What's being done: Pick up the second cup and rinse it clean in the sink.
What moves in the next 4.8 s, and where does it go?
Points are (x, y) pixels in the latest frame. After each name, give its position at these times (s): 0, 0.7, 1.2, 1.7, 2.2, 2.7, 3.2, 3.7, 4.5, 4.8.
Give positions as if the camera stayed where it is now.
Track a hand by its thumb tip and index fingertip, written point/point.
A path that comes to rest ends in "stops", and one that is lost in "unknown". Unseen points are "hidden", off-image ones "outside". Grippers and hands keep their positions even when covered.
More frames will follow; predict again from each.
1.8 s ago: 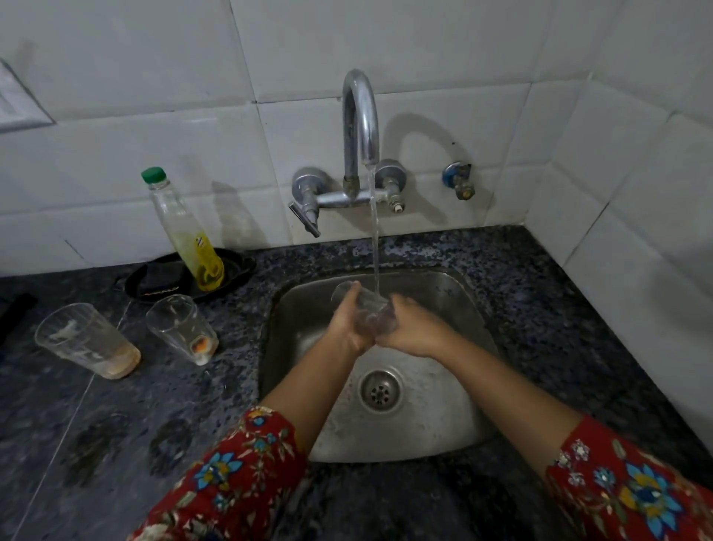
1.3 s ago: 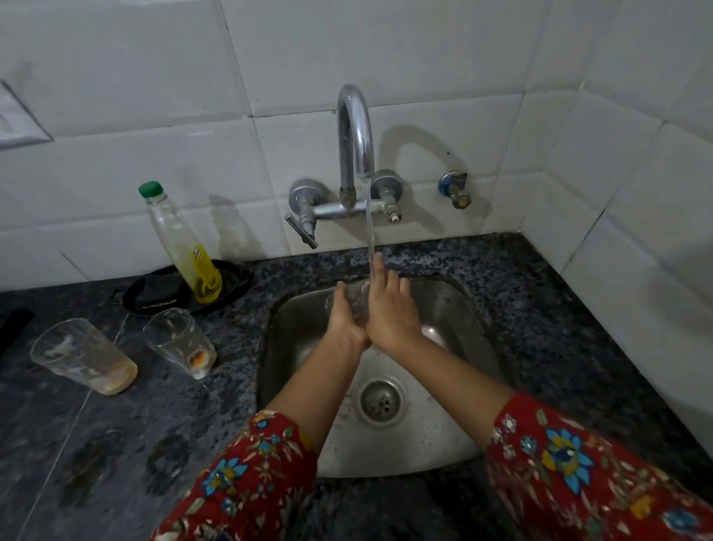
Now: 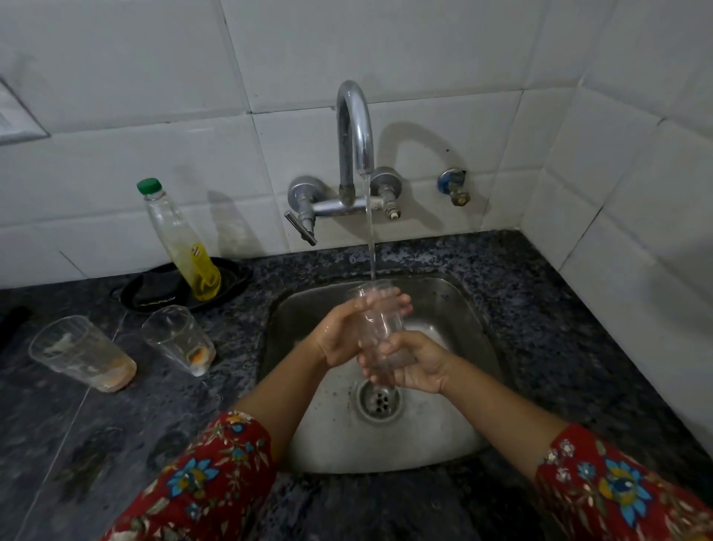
clear drinking glass: (382, 325) (362, 321) (359, 322) (377, 323) (383, 346) (357, 308) (382, 332) (377, 320) (376, 334) (388, 337)
left hand: (383, 299)/(402, 295) (385, 308)/(381, 305) (384, 335)/(381, 306) (391, 357)/(379, 309) (375, 315)/(377, 325) (331, 297)/(362, 309) (395, 296)/(398, 298) (318, 255)/(297, 251) (339, 254)/(308, 223) (345, 318)/(332, 299)
right hand: (379, 350)/(359, 350) (359, 288)/(366, 297) (366, 289)/(368, 303) (359, 319)/(370, 311) (373, 370)/(382, 327) (331, 310)/(366, 279) (368, 355)/(366, 341) (356, 340)/(369, 311) (365, 352)/(372, 324) (385, 349)/(410, 302)

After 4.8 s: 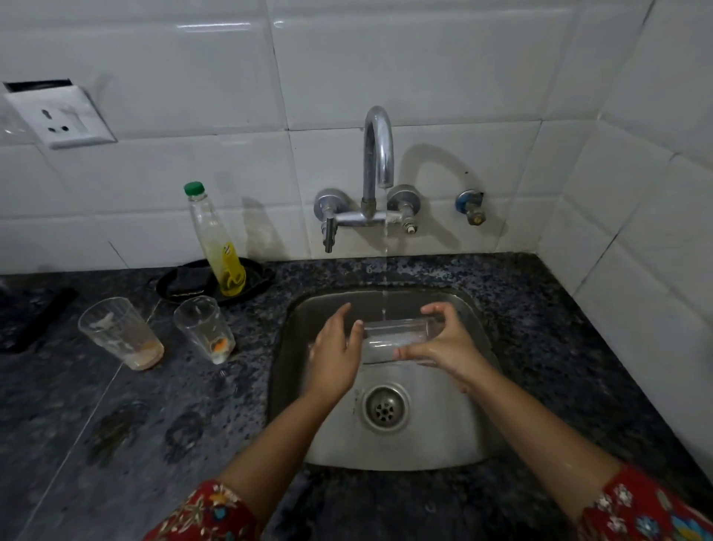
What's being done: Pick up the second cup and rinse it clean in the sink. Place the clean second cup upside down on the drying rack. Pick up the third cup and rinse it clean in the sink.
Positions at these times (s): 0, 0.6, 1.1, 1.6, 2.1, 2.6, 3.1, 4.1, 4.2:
clear drinking glass: (396, 340) (396, 344) (333, 301) (64, 256) outside outside outside outside outside
left hand: (357, 319)/(346, 301) (367, 353)/(360, 333) (269, 306)/(269, 292) outside outside outside outside (83, 375)/(92, 367) (92, 375)/(102, 368)
right hand: (391, 351)/(419, 310) (376, 361)/(400, 307) (334, 288)/(340, 291) (85, 242)/(100, 256) outside outside outside (194, 357)/(228, 327) (188, 358)/(239, 321)

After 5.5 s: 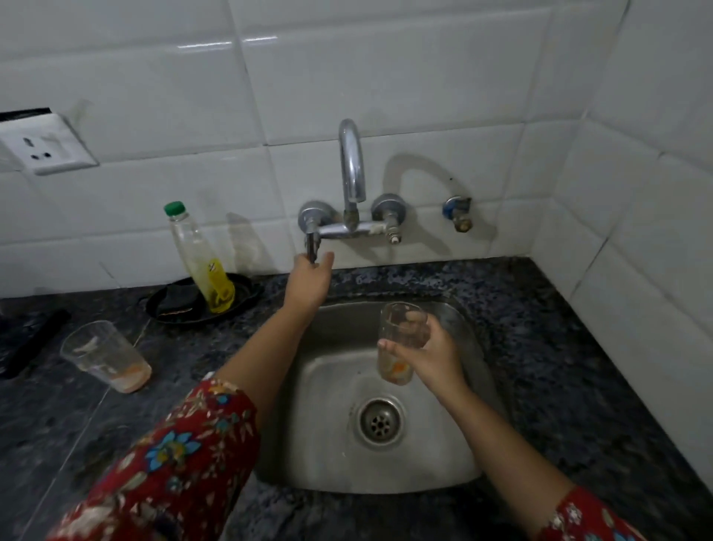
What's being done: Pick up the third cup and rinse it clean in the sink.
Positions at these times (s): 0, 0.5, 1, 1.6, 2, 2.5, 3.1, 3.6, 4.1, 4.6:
clear drinking glass: (401, 342) (396, 344) (381, 333) (369, 341) (362, 345) (362, 336) (373, 347) (345, 373) (354, 359) (368, 348)
left hand: (328, 250)/(317, 257) (315, 229)/(319, 280) (326, 267)/(339, 282) (374, 358)/(376, 324) (366, 364)/(370, 329) (375, 359)/(370, 322) (369, 374)/(372, 337) (320, 393)/(329, 352) (341, 388)/(350, 354) (368, 370)/(376, 334)
right hand: (376, 345)/(401, 321) (377, 342)/(397, 318) (358, 338)/(374, 306) (382, 345)/(362, 342) (384, 351)/(378, 353) (373, 347)/(365, 346) (379, 366)/(376, 362) (346, 391)/(339, 379) (372, 385)/(337, 376) (383, 348)/(375, 351)

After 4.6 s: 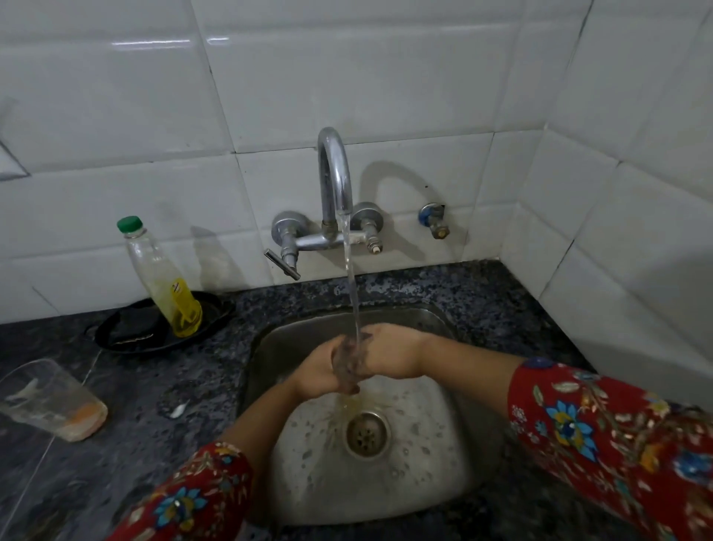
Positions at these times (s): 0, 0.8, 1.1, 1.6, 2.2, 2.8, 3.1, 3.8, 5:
clear drinking glass: (350, 359) (344, 355) (343, 350) (343, 367) (319, 408) (353, 367) (343, 357) (346, 363) (337, 352)
left hand: (358, 386)/(363, 347) (355, 393)/(361, 339) (365, 377)/(358, 336) (354, 401)/(361, 360) (308, 431)/(295, 394) (379, 375)/(374, 352) (369, 367)/(367, 345) (366, 368)/(367, 349) (364, 356)/(370, 339)
right hand: (373, 361)/(364, 365) (364, 350)/(353, 354) (365, 368)/(360, 382) (368, 366)/(362, 370) (346, 428)/(328, 406) (359, 333)/(362, 345) (345, 329)/(348, 337) (344, 321)/(348, 338) (354, 314)/(353, 334)

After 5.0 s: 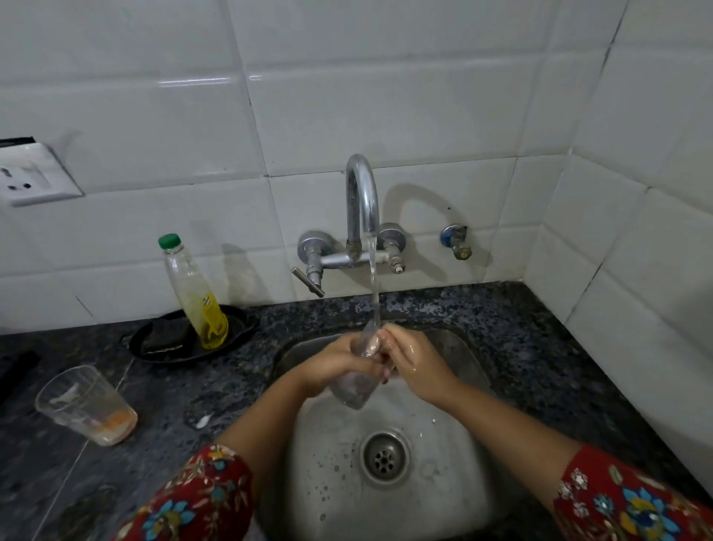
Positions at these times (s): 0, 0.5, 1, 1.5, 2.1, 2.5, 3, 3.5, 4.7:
clear drinking glass: (360, 369) (370, 382) (351, 422) (354, 346) (353, 335) (367, 349) (384, 370) (372, 370) (388, 365)
left hand: (387, 375)/(393, 358) (392, 380)/(395, 357) (363, 381)/(380, 408) (341, 328)/(374, 340) (376, 317)/(372, 326) (386, 326)/(382, 335) (389, 350)/(404, 350) (393, 370)/(397, 356) (337, 299)/(293, 263)
right hand: (378, 332)/(376, 352) (369, 322)/(374, 355) (374, 375)/(363, 382) (366, 354)/(372, 312) (372, 355)/(377, 337) (369, 389)/(379, 362) (368, 395)/(363, 392) (369, 336)/(377, 349) (368, 379)/(380, 346)

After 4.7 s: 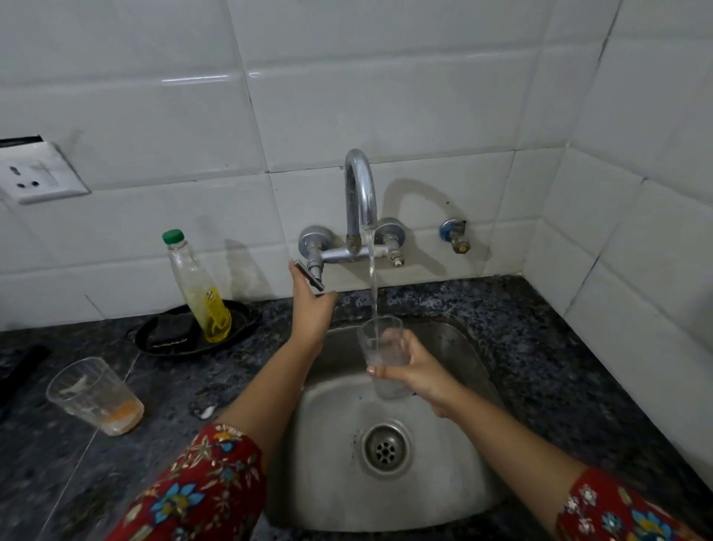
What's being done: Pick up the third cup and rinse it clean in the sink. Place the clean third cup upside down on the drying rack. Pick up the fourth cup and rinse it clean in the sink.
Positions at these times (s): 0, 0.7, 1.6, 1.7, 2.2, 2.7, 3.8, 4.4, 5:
clear drinking glass: (387, 357) (411, 389) (399, 380) (395, 385) (220, 350) outside outside outside outside
left hand: (336, 293)/(293, 258) (367, 368)/(359, 349) (370, 411)/(350, 366) (362, 408)/(343, 366) (134, 390)/(131, 369) outside outside outside outside
right hand: (367, 370)/(379, 339) (397, 409)/(406, 368) (391, 405)/(406, 348) (388, 410)/(399, 356) (222, 338)/(230, 341) outside outside outside (76, 424)/(127, 363)

